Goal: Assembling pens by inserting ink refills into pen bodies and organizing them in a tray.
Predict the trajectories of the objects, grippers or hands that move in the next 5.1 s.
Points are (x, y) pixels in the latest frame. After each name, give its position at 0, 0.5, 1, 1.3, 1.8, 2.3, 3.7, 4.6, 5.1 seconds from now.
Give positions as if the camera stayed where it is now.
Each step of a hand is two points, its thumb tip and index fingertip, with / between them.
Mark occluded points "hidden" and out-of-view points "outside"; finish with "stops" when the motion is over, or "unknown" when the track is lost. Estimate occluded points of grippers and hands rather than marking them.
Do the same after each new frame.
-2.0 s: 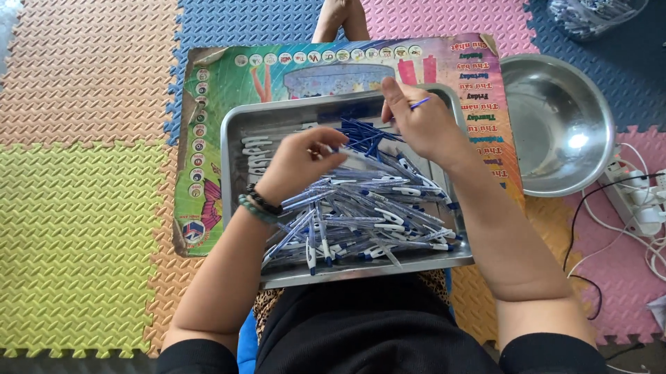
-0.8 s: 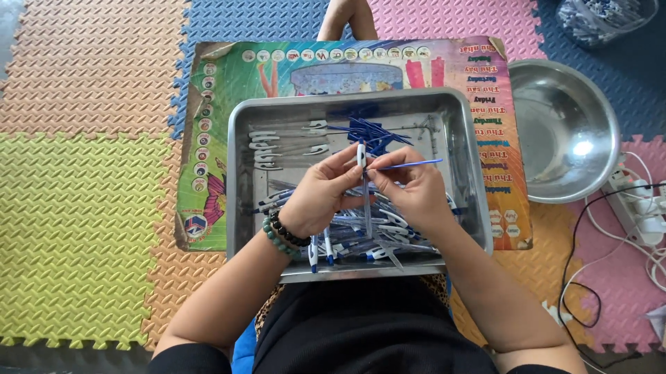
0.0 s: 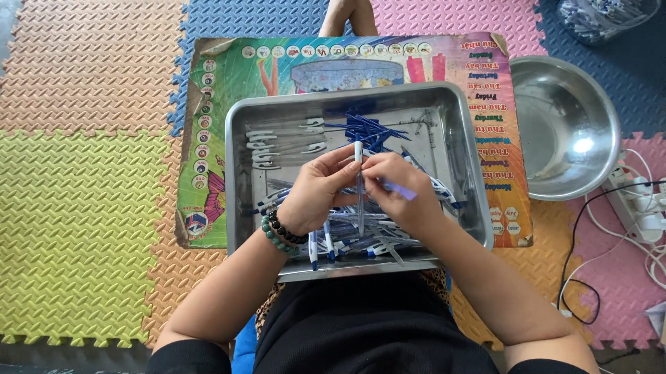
thin blue ink refill: (395, 188) (418, 136) (424, 128) (455, 82) (389, 116) (397, 117) (414, 122) (397, 165) (403, 96)
clear pen with white clip: (360, 185) (356, 165) (345, 174) (337, 176) (332, 166) (318, 153) hidden hidden hidden
clear pen with white clip: hidden hidden hidden hidden hidden hidden hidden (349, 149) (335, 160)
blue ink refill: hidden hidden hidden (361, 129) (359, 120) (358, 113) hidden hidden hidden
blue pen plunger: hidden hidden (367, 129) (396, 96) hidden hidden hidden hidden hidden
left hand: (356, 164)/(359, 145) (361, 155)/(366, 138) (351, 155)/(359, 141) (341, 160)/(354, 140) (333, 140)/(342, 122) (328, 130)/(341, 124) (347, 151)/(348, 148) (337, 122)/(359, 138) (343, 137)/(350, 118)
right hand: (361, 179)/(364, 177) (382, 132)/(375, 131) (374, 122)/(369, 124) (409, 74)/(402, 77) (345, 117)/(339, 135) (359, 114)/(350, 122) (405, 112)/(402, 117) (361, 152)/(355, 146) (378, 111)/(372, 105)

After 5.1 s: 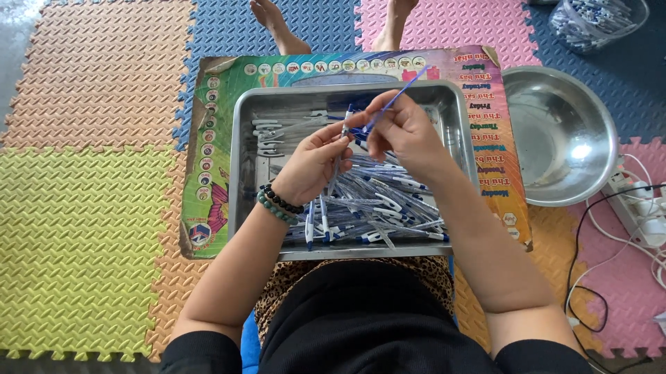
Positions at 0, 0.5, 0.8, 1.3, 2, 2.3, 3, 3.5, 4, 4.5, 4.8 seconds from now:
thin blue ink refill: (398, 97) (381, 100) (391, 111) (387, 119) (382, 129) (382, 147) (447, 98) (420, 106) (416, 115) (411, 117) (422, 112)
clear pen with white clip: (337, 162) (342, 148) (342, 144) (346, 145) (346, 146) (348, 147) (360, 176) (352, 172) (347, 163) (338, 136) (314, 138)
blue ink refill: hidden hidden hidden hidden hidden hidden (384, 125) (372, 113) (378, 109) (367, 121) (382, 111)
blue pen plunger: hidden (344, 105) (344, 98) (341, 98) (341, 97) (344, 99) (399, 97) hidden hidden hidden hidden
left hand: (345, 139)/(351, 122) (340, 136)/(345, 120) (335, 133)/(342, 117) (342, 140)/(347, 115) (344, 140)/(346, 113) (344, 142)/(346, 116) (359, 169)/(371, 148) (350, 161)/(360, 128) (343, 151)/(354, 129) (335, 137)/(342, 137) (314, 122)/(320, 122)
right hand: (375, 111)/(369, 106) (362, 125)/(357, 121) (358, 124)/(363, 120) (349, 130)/(357, 125) (347, 129)/(359, 129) (347, 139)/(351, 135) (418, 75)/(408, 80) (383, 100)/(389, 104) (376, 106)/(369, 119) (366, 116)/(362, 129) (380, 104)/(377, 114)

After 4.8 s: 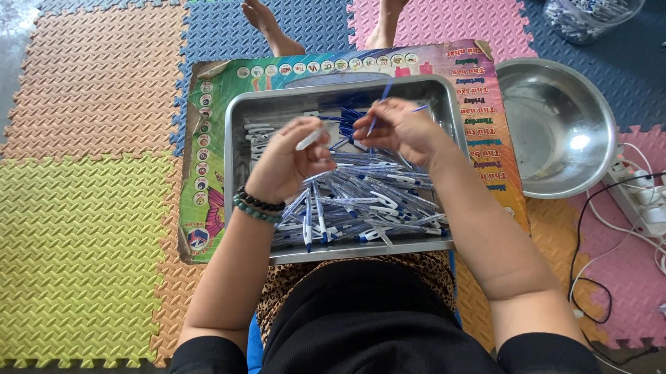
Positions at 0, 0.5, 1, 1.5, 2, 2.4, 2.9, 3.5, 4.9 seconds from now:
thin blue ink refill: (418, 109) (436, 105) (402, 135) (391, 145) (394, 116) (403, 87) (383, 121) (379, 131) (397, 112)
clear pen with white clip: hidden hidden hidden hidden (351, 126) (340, 136) (342, 158) (341, 159) (346, 183)
blue ink refill: (379, 109) (433, 64) hidden hidden hidden hidden hidden hidden hidden
blue pen plunger: hidden hidden hidden hidden hidden (308, 111) (330, 117) (329, 118) (358, 136)
left hand: (311, 123)/(317, 122) (280, 130)/(264, 121) (325, 153)/(327, 148) (322, 155)/(321, 152) (321, 133)/(320, 124) (311, 116)/(319, 106) (325, 127)/(334, 114) (327, 127)/(334, 115) (351, 146)/(357, 145)
right hand: (376, 102)/(374, 113) (424, 81)/(426, 95) (380, 132)/(376, 129) (388, 138)/(383, 131) (396, 121)/(380, 120) (374, 106)/(381, 106) (346, 139)/(353, 133) (341, 150)/(351, 142) (360, 118)/(359, 127)

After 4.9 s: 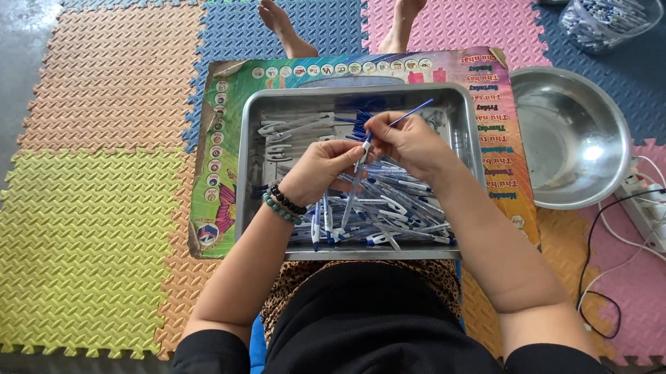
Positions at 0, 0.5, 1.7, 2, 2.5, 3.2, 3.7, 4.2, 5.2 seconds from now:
thin blue ink refill: (408, 114) (429, 100) (389, 99) (447, 60) (421, 77) (402, 98) (387, 114) (398, 123) (382, 163)
clear pen with white clip: (355, 184) (348, 187) (327, 151) hidden hidden hidden hidden hidden hidden
clear pen with white clip: hidden hidden hidden hidden hidden (349, 148) (336, 140) (355, 159) (356, 157)
blue pen plunger: (368, 137) (389, 131) hidden hidden hidden hidden hidden hidden hidden
left hand: (361, 147)/(367, 147) (358, 148)/(364, 141) (318, 118)/(325, 120) (282, 123)/(275, 119) (307, 169)/(307, 165) (338, 145)/(341, 127) (326, 121)/(330, 106) (356, 154)/(354, 118) (359, 151)/(349, 117)
right hand: (371, 119)/(369, 128) (391, 100)/(393, 107) (379, 126)/(384, 116) (432, 100)/(432, 98) (410, 109)/(414, 102) (365, 149)/(371, 142) (364, 142)/(373, 140) (363, 140)/(372, 132) (357, 151)/(355, 151)

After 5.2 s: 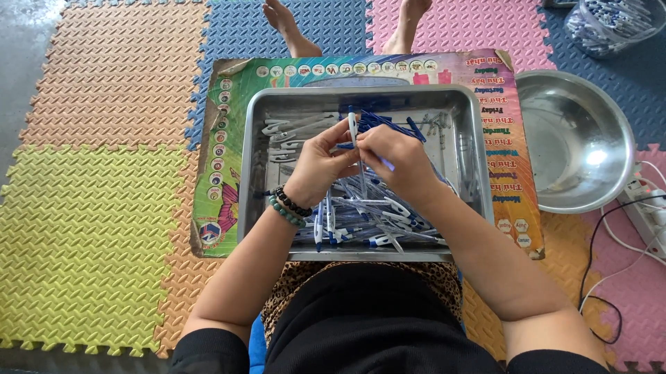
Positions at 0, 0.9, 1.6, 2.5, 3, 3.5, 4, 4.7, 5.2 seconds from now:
thin blue ink refill: (385, 162) (448, 103) (402, 121) (417, 113) (464, 95) (452, 106) (429, 120) (408, 161) (422, 131)
clear pen with white clip: (358, 156) (365, 189) (355, 169) (337, 159) (327, 134) hidden hidden hidden hidden
blue ink refill: hidden hidden (374, 151) (375, 124) (431, 92) (456, 73) hidden hidden hidden
left hand: (362, 150)/(352, 116) (369, 186)/(379, 156) (353, 147)/(363, 135) (345, 135)/(359, 130) (311, 114)/(312, 111) (285, 129)/(268, 113) (335, 157)/(333, 153) (326, 149)/(326, 147) (331, 143)/(334, 142)
right hand: (360, 150)/(358, 150) (408, 93)/(401, 101) (368, 121)/(362, 145) (381, 119)/(377, 122) (434, 81)/(439, 83) (451, 80)/(455, 82) (401, 104)/(397, 106) (401, 158)/(405, 157) (387, 130)/(383, 126)

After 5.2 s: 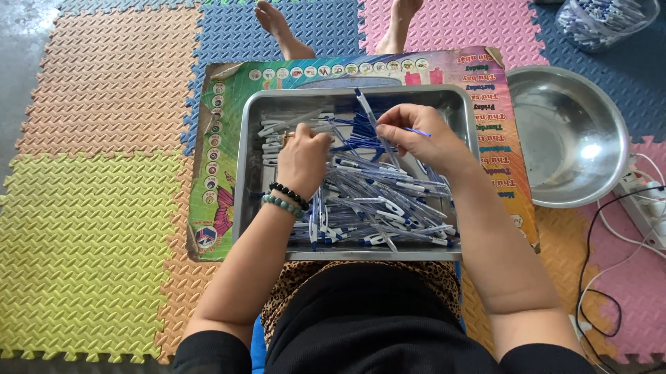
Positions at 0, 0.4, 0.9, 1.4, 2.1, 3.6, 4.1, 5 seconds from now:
thin blue ink refill: (416, 131) (415, 137) (395, 104) (392, 109) (390, 126) (455, 94) hidden hidden
clear pen with white clip: (377, 128) (347, 141) (348, 160) (355, 161) (352, 148) (360, 181) (353, 170) (318, 155)
blue pen plunger: (358, 91) (319, 110) (341, 118) (356, 112) (347, 103) (412, 96) hidden hidden
left hand: (326, 145)/(329, 145) (332, 125)/(332, 109) (349, 142)/(351, 124) (356, 148)/(358, 123) (355, 150)/(348, 110) (363, 179)/(374, 146) (352, 152)/(358, 128) (331, 136)/(344, 130)
right hand: (381, 131)/(377, 127) (377, 137)/(372, 129) (379, 120)/(372, 118) (364, 129)/(366, 122) (357, 137)/(363, 130) (427, 75)/(419, 83) (370, 121)/(384, 92) (378, 115)/(373, 118)

